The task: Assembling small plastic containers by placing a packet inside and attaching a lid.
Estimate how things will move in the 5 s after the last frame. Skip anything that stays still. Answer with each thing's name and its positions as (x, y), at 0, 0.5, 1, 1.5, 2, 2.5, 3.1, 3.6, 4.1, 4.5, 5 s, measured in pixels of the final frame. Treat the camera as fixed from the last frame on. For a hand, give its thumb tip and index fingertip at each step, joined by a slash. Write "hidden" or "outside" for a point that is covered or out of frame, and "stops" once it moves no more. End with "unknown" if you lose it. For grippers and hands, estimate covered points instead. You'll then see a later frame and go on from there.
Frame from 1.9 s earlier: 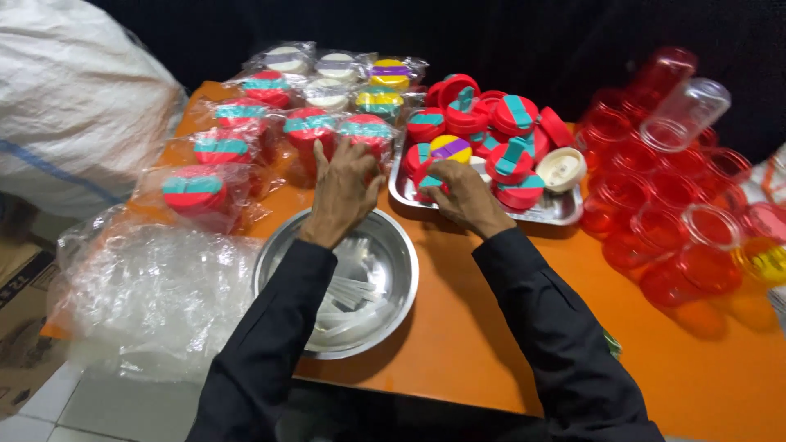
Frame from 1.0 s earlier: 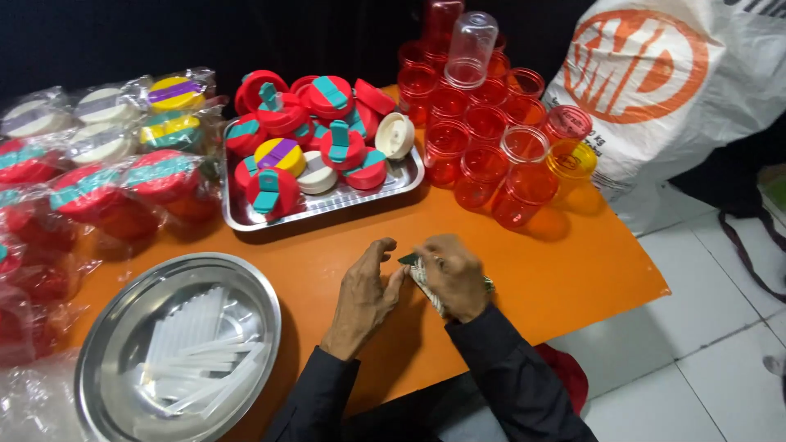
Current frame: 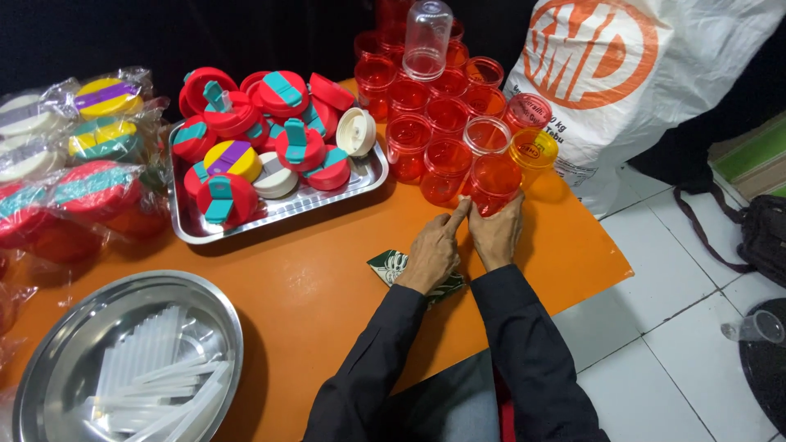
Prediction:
translucent red plastic cup: (494, 184) (474, 216) (333, 247) (304, 251) (308, 252) (315, 252) (295, 256) (289, 260) (292, 257) (296, 256) (288, 260)
green and white patterned cloth: (414, 275) (414, 275) (414, 275) (287, 337) (371, 240) (296, 245) (246, 291) (225, 298) (223, 297) (276, 276) (230, 293)
left hand: (446, 241)/(465, 200) (428, 245)/(423, 221) (354, 260)/(309, 228) (291, 255)/(290, 232) (271, 248)/(292, 241) (270, 246)/(295, 253) (242, 245)/(262, 243) (243, 248)/(255, 250) (239, 250)/(257, 247) (251, 247)/(266, 252) (248, 245)/(268, 244)
right hand: (470, 197)/(509, 183) (441, 229)/(488, 210) (335, 286)/(345, 228) (317, 340)/(303, 324) (384, 234)/(391, 233) (326, 234)/(324, 238) (280, 316)/(294, 306) (288, 345)/(265, 277) (287, 344)/(267, 276) (309, 324)/(296, 279) (256, 345)/(263, 275)

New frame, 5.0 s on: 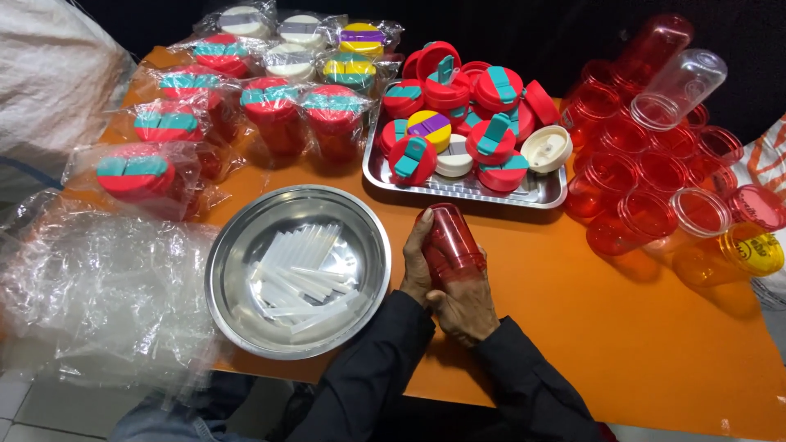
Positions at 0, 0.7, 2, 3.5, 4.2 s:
right hand: (408, 302)/(429, 245) (419, 287)/(446, 239) (405, 288)/(425, 256) (440, 280)/(427, 272) (455, 261)/(458, 248)

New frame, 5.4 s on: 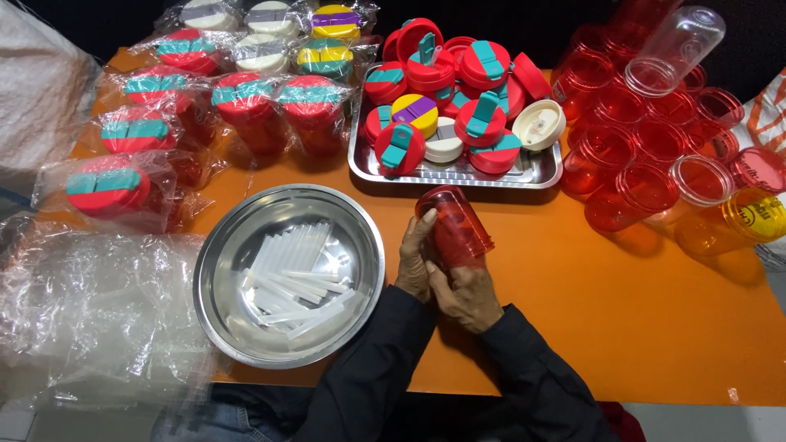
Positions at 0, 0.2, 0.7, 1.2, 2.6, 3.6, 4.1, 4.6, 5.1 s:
translucent red plastic cup: (454, 227) (446, 231) (440, 231) (445, 232) (438, 216) (435, 229) (432, 221) (462, 233) (453, 236)
green and white patterned cloth: (453, 236) (443, 247) (439, 252) (444, 238) (512, 230) (450, 204) (429, 225) (478, 190) (475, 204)
left hand: (435, 210)/(438, 218) (412, 213)/(426, 211) (417, 211)/(437, 210) (412, 209)/(436, 204) (417, 205)/(425, 201) (425, 207)/(435, 203) (408, 207)/(430, 200) (461, 226)/(456, 202) (439, 207)/(451, 204)
right hand: (425, 265)/(429, 242) (443, 271)/(421, 266) (410, 286)/(429, 230) (417, 286)/(425, 232) (511, 253)/(520, 224) (450, 221)/(441, 196) (430, 275)/(421, 218) (486, 198)/(476, 183) (461, 226)/(472, 188)

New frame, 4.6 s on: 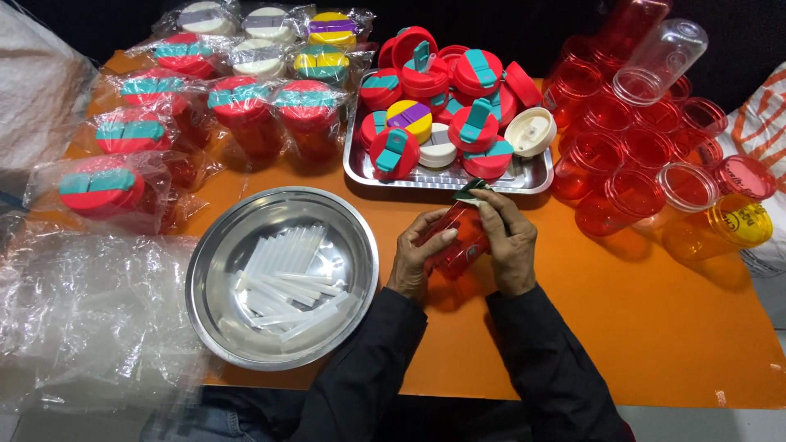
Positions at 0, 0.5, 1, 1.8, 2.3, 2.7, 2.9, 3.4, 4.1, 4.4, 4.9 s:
translucent red plastic cup: (458, 239) (450, 242) (433, 232) (431, 224) (432, 222) (434, 222) (432, 224) (432, 226) (433, 227) (440, 227) (441, 231)
green and white patterned cloth: (474, 196) (471, 210) (441, 217) (448, 213) (455, 204) (459, 203) (453, 214) (453, 221) (455, 225) (470, 210) (471, 203)
left hand: (458, 232)/(453, 208) (436, 213)/(447, 210) (414, 214)/(430, 209) (416, 207)/(432, 204) (420, 208)/(429, 202) (415, 209)/(426, 207) (416, 214)/(420, 212) (417, 214)/(423, 207) (415, 213)/(421, 211) (423, 211)/(425, 210) (428, 217)/(433, 210)
right hand: (483, 205)/(472, 190) (458, 232)/(469, 194) (442, 244)/(441, 205) (442, 247)/(454, 200) (461, 234)/(461, 192) (469, 234)/(462, 191) (471, 250)/(458, 197) (482, 246)/(457, 191) (476, 243)/(464, 197) (479, 230)/(467, 191) (474, 225)/(474, 193)

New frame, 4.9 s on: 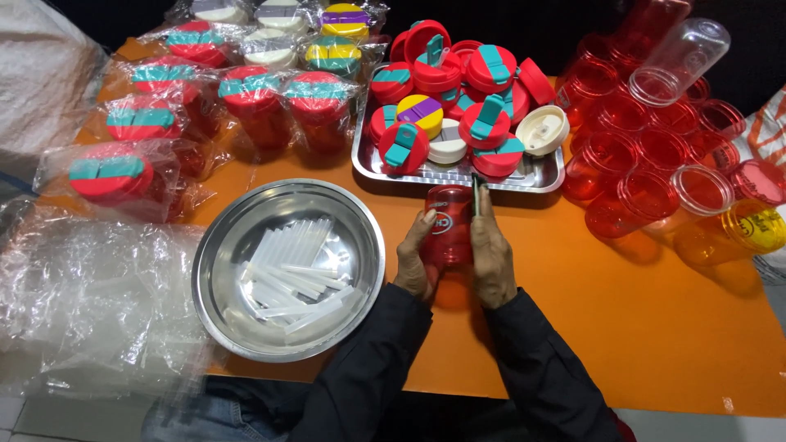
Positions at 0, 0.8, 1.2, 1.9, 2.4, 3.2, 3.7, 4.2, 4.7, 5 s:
translucent red plastic cup: (447, 227) (441, 231) (438, 228) (439, 230) (441, 231) (454, 237) (441, 230) (441, 231) (458, 234) (464, 237)
green and white patterned cloth: (478, 199) (427, 225) (460, 234) (447, 216) (464, 213) (482, 249) (470, 274) (555, 291) (604, 311) (604, 311)
left hand: (434, 212)/(439, 206) (420, 212)/(441, 206) (420, 206)/(431, 199) (422, 211)/(435, 204) (430, 213)/(437, 201) (456, 228)/(451, 201) (433, 213)/(436, 204) (430, 211)/(430, 207) (438, 215)/(451, 219) (444, 202)/(465, 213)
right hand: (481, 221)/(481, 189) (447, 246)/(432, 221) (471, 244)/(464, 216) (462, 241)/(457, 207) (466, 247)/(466, 205) (508, 202)/(441, 224) (489, 218)/(460, 274) (560, 281)/(566, 286) (499, 291)/(550, 232) (451, 270)/(491, 212)

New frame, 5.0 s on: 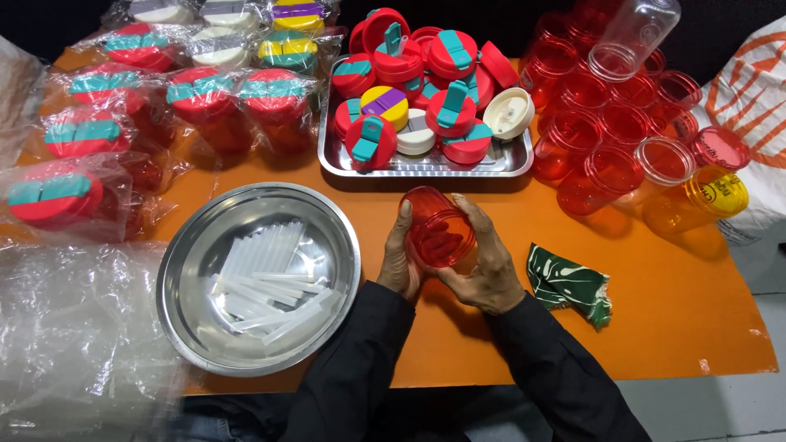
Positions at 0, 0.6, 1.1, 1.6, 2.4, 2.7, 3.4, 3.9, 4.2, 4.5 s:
translucent red plastic cup: (437, 228) (528, 209) (530, 203) (525, 199) stops
red lid with teal flip tab: (370, 141) (370, 141) (370, 141) (370, 141) (370, 141) (362, 145) (378, 137) (402, 211) (409, 217) (411, 218)
left hand: (411, 195)/(434, 205) (507, 251)/(481, 186) (505, 237)/(489, 183) (505, 232)/(485, 185) (393, 211)/(368, 184) (391, 212)/(370, 183) (391, 201)/(392, 195) (410, 212)/(387, 190) (425, 219)/(395, 192) (427, 226)/(390, 194)
right hand: (425, 262)/(458, 202) (508, 207)/(587, 177) (510, 200)/(582, 175) (502, 199)/(583, 170) (388, 149)/(409, 138) (368, 145)/(389, 135) (388, 144)/(408, 139) (400, 218)/(409, 218) (423, 228)/(430, 204) (430, 215)/(433, 191)

